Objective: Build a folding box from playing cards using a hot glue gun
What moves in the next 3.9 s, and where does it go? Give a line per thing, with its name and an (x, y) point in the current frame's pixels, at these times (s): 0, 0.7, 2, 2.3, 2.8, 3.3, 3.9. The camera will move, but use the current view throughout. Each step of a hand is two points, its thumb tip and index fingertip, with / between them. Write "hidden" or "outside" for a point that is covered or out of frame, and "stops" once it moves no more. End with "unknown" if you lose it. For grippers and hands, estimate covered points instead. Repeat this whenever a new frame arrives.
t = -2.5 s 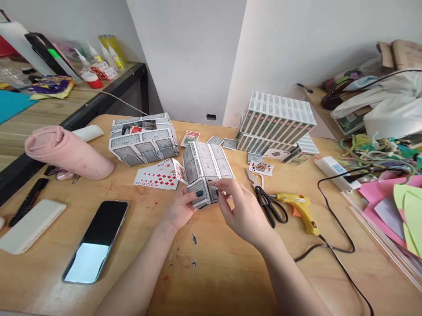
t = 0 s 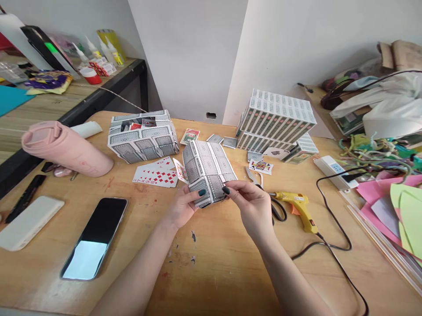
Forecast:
partly built playing-card box: (208, 171) (207, 172) (214, 175) stops
left hand: (206, 193)/(205, 185) (205, 193)/(205, 185) (209, 198)/(209, 192) stops
right hand: (226, 189)/(226, 186) (224, 198)/(207, 188) (219, 227)/(214, 206) (220, 228)/(217, 210) (215, 237)/(206, 224) (231, 213)/(225, 219) (241, 203)/(243, 212)

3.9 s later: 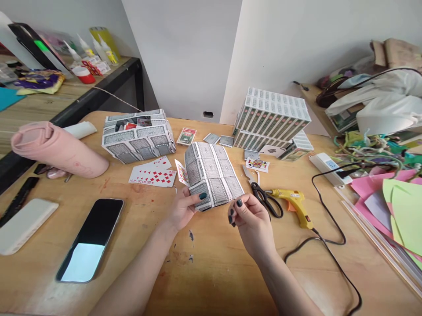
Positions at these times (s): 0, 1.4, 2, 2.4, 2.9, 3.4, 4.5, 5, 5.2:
right hand: (236, 201)/(239, 210) (221, 209)/(210, 196) (208, 200)/(205, 184) (210, 195)/(205, 182) (213, 192)/(207, 181) (222, 201)/(214, 193) (225, 190)/(214, 185) (219, 186)/(203, 181) (227, 188)/(210, 185)

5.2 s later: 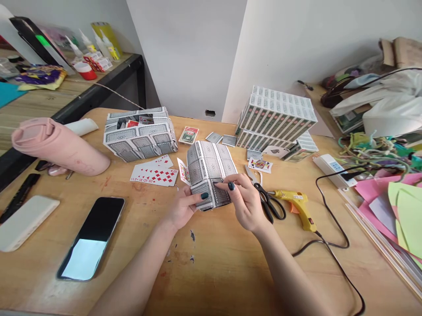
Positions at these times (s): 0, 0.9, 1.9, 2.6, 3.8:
left hand: (208, 196)/(207, 188) (207, 196)/(208, 188) (211, 198)/(212, 191) (209, 196)/(208, 189) (198, 192)/(198, 184)
right hand: (231, 189)/(213, 185) (225, 201)/(212, 186) (207, 228)/(215, 202) (220, 236)/(214, 220) (267, 172)/(260, 193)

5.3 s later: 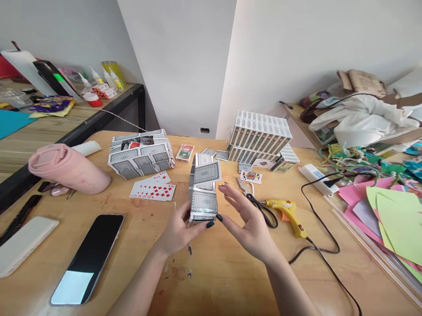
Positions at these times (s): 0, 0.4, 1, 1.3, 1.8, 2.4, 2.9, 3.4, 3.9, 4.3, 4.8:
left hand: (210, 221)/(209, 207) (211, 221)/(208, 207) (211, 221)/(208, 202) (211, 222)/(208, 202) (212, 222)/(209, 203) (212, 223)/(210, 206) (212, 224)/(210, 205) (196, 211)/(195, 194) (190, 210)/(195, 194) (189, 209)/(194, 194) (187, 210)/(189, 196)
right hand: (220, 218)/(224, 187) (214, 214)/(209, 192) (213, 213)/(207, 196) (213, 212)/(206, 193) (212, 211)/(205, 197) (211, 215)/(209, 200) (214, 210)/(209, 201) (210, 209)/(209, 195) (206, 213)/(207, 188) stops

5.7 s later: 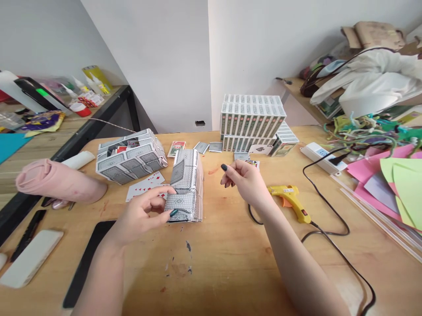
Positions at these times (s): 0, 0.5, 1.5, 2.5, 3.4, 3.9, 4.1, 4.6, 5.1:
partly built playing-card box: (185, 185) (185, 185) (188, 186) (218, 175) stops
left hand: (171, 211)/(174, 195) (171, 211)/(174, 194) (192, 183)/(193, 164) (192, 181)/(184, 172) (197, 183)/(197, 171) (197, 179)/(199, 169) (195, 179)/(197, 168) (197, 181)/(196, 168) (196, 182)/(194, 170)
right hand: (223, 165)/(229, 177) (217, 177)/(222, 180) (201, 182)/(203, 181) (226, 169)/(227, 162) (224, 171)/(228, 162) stops

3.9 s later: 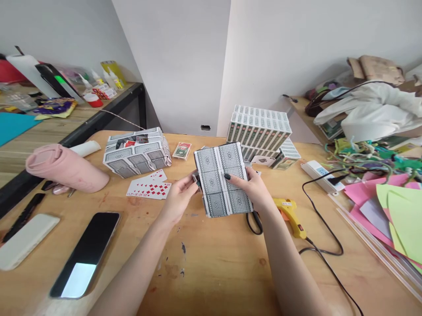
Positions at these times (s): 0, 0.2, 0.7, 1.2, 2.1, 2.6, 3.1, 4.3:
left hand: (202, 182)/(204, 172) (200, 181)/(202, 171) (201, 183)/(201, 171) (200, 185)/(199, 172) (198, 183)/(196, 174) (198, 184)/(194, 178) (197, 184)/(198, 179) (196, 185)/(198, 177)

